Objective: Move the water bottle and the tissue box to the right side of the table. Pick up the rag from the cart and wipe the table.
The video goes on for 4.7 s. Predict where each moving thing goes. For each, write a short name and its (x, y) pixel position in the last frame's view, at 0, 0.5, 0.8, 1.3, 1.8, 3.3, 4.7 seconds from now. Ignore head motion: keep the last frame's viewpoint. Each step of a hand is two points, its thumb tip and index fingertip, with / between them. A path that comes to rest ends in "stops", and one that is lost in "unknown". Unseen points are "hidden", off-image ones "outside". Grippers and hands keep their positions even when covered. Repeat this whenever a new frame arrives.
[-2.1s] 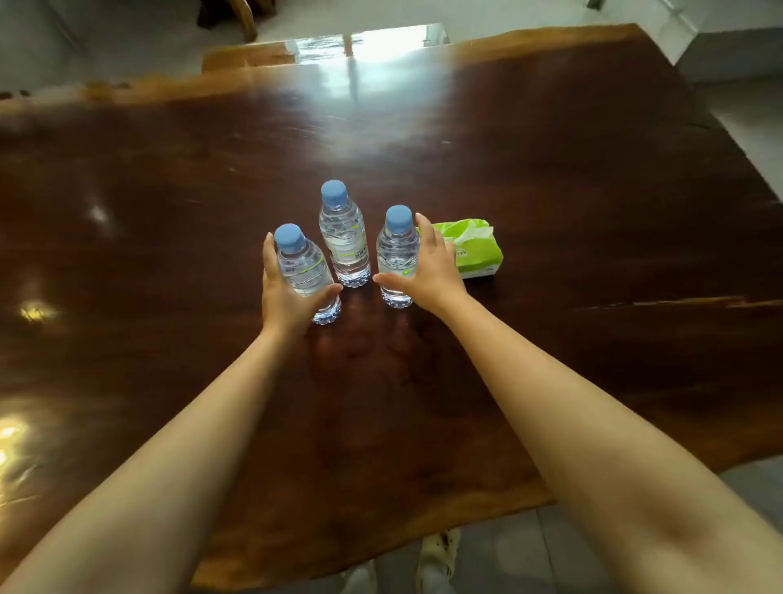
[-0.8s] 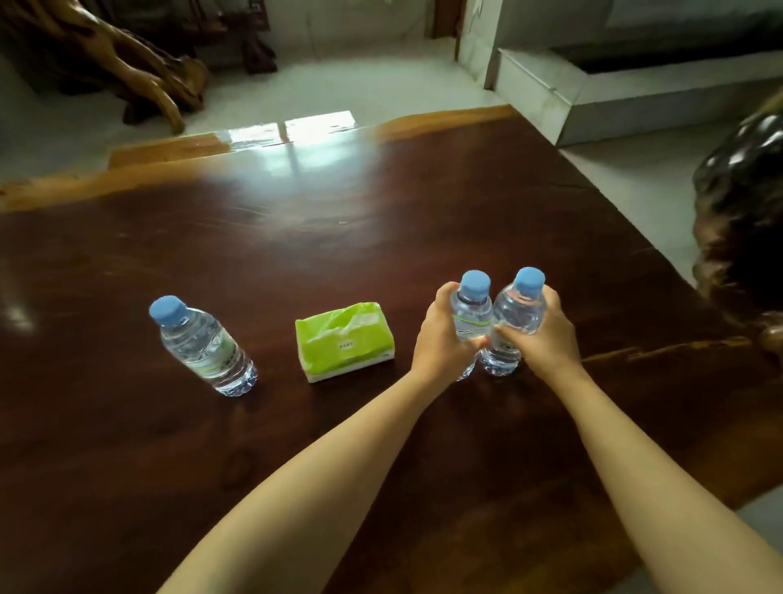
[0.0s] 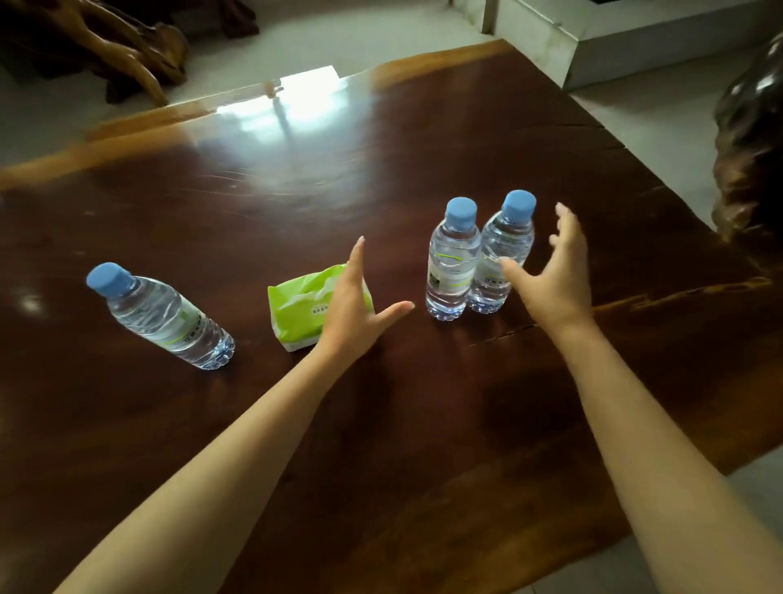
clear water bottle with blue cap: (163, 317) (163, 317) (162, 313) (199, 324) (385, 338) (499, 323) (499, 323)
green tissue pack: (316, 307) (316, 307) (309, 305) (290, 311) (486, 357) (556, 341) (556, 341)
left hand: (411, 306)/(365, 243) (206, 330)/(125, 319) (199, 319)/(140, 294) (233, 330)/(177, 300) (423, 363)/(369, 307) (352, 264)/(313, 194) unknown
right hand: (505, 260)/(556, 212) (288, 351)/(284, 295) (291, 339)/(282, 305) (277, 332)/(273, 321) (448, 384)/(440, 360) (560, 214)/(612, 133) unknown

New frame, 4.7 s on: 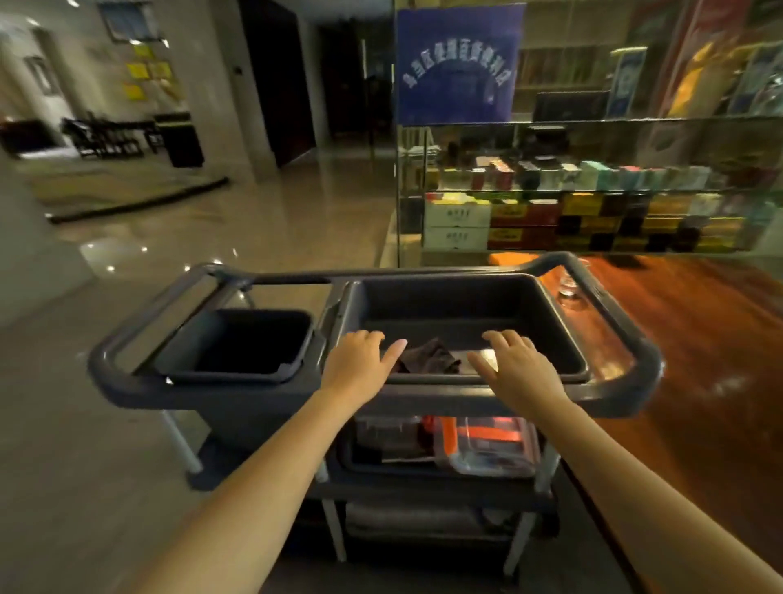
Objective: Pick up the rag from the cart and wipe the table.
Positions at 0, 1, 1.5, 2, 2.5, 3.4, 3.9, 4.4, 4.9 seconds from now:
dark gray rag: (428, 359) (428, 359) (424, 351) (460, 295) (688, 365) hidden hidden hidden hidden
left hand: (401, 340)/(381, 336) (415, 369)/(408, 345) (412, 360)/(412, 353) (453, 301)/(458, 301) (664, 354)/(686, 346) unknown
right hand: (468, 352)/(485, 327) (436, 364)/(425, 339) (437, 354)/(432, 347) (472, 309)/(472, 303) (714, 385)/(719, 374) unknown

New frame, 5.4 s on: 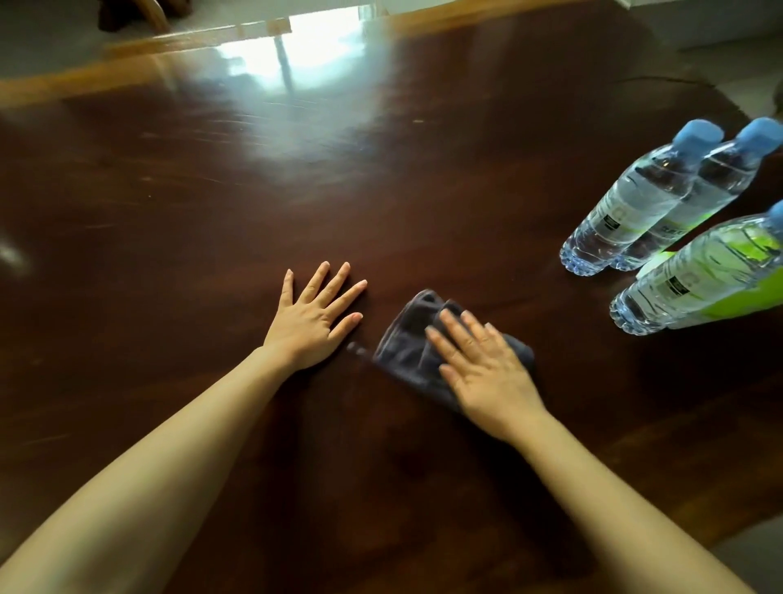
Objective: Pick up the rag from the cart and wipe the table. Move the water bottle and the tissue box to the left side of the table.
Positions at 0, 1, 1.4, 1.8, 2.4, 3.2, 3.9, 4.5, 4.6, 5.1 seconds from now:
dark gray rag: (445, 350) (434, 417) (464, 342) (327, 508) (496, 331) (387, 449) (448, 447) (692, 421) (696, 425) (667, 414)
left hand: (356, 311)/(361, 275) (349, 307)/(360, 277) (350, 307)/(360, 276) (349, 307)/(359, 277) (350, 308)/(360, 277) (392, 478)/(416, 399) (447, 463)/(440, 431) (691, 421)/(678, 386) (692, 426)/(691, 387) (678, 384)/(646, 311)
right hand: (444, 366)/(434, 330) (438, 445)/(423, 406) (449, 359)/(448, 322) (322, 561)/(303, 501) (480, 346)/(486, 308) (394, 459)/(409, 409) (481, 467)/(468, 437) (704, 423)/(692, 392) (723, 416)/(699, 383) (698, 411)/(718, 341)

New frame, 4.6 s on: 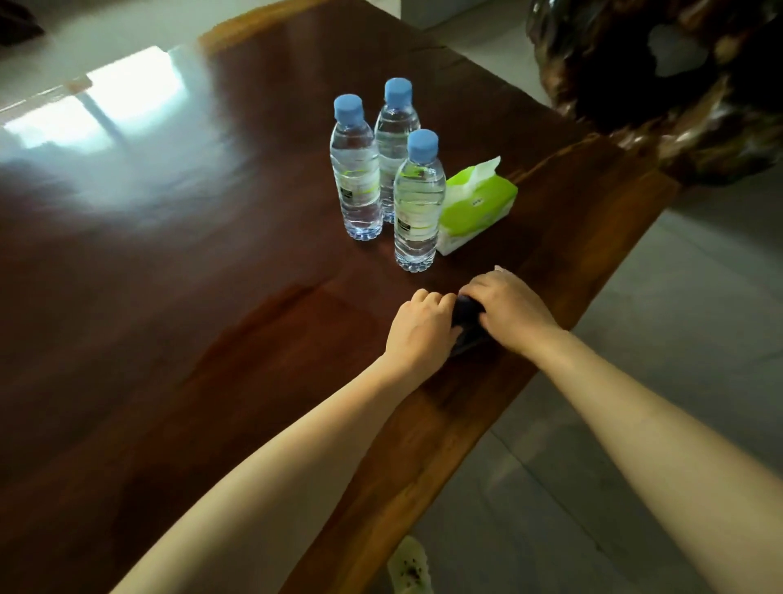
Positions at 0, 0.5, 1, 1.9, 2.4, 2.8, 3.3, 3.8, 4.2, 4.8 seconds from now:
clear water bottle with blue cap: (356, 169) (356, 169) (356, 169) (155, 235) outside (1, 383) outside stops
clear water bottle with blue cap: (395, 137) (395, 137) (395, 137) (395, 137) (395, 137) (395, 137) (395, 137) (395, 137) (400, 153) (192, 214)
clear water bottle with blue cap: (418, 202) (418, 202) (417, 200) (250, 224) (77, 305) (59, 317) (53, 323) stops
green tissue pack: (473, 207) (473, 207) (473, 207) (473, 207) (473, 207) (473, 207) (473, 207) (473, 207) (461, 207) (372, 186)
dark gray rag: (465, 322) (446, 322) stops
left hand: (458, 325)/(453, 295) (435, 297)/(399, 250) (380, 144)/(321, 89) (165, 208)/(111, 186) outside outside outside (384, 103)/(332, 41) (426, 119)/(400, 112) (197, 165)/(163, 171)
right hand: (480, 307)/(461, 289) (464, 311)/(461, 252) (387, 200)/(423, 158) (211, 235)/(237, 188) (14, 332)/(38, 271) outside/(14, 283) (5, 296)/(48, 202) (432, 136)/(475, 109) (451, 237)/(448, 192) (390, 211)/(374, 188)

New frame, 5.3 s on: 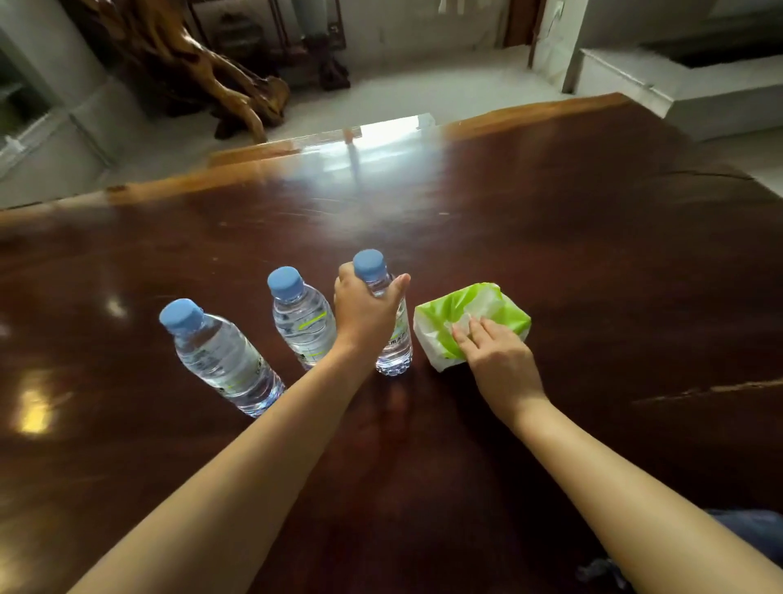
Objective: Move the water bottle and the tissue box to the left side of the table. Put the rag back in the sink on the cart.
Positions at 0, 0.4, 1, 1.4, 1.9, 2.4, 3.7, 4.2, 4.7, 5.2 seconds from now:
dark gray rag: (722, 545) (722, 545) (722, 545) (722, 545) (738, 564) (683, 525) hidden hidden hidden hidden
left hand: (406, 273)/(365, 269) (415, 282)/(373, 271) (403, 288)/(351, 248) (567, 446)/(572, 407) (696, 571)/(687, 508) (619, 505)/(628, 481) unknown
right hand: (486, 365)/(466, 335) (470, 357)/(459, 343) (473, 372)/(466, 337) (595, 408)/(599, 353) outside/(765, 525) (738, 557)/(725, 520) unknown

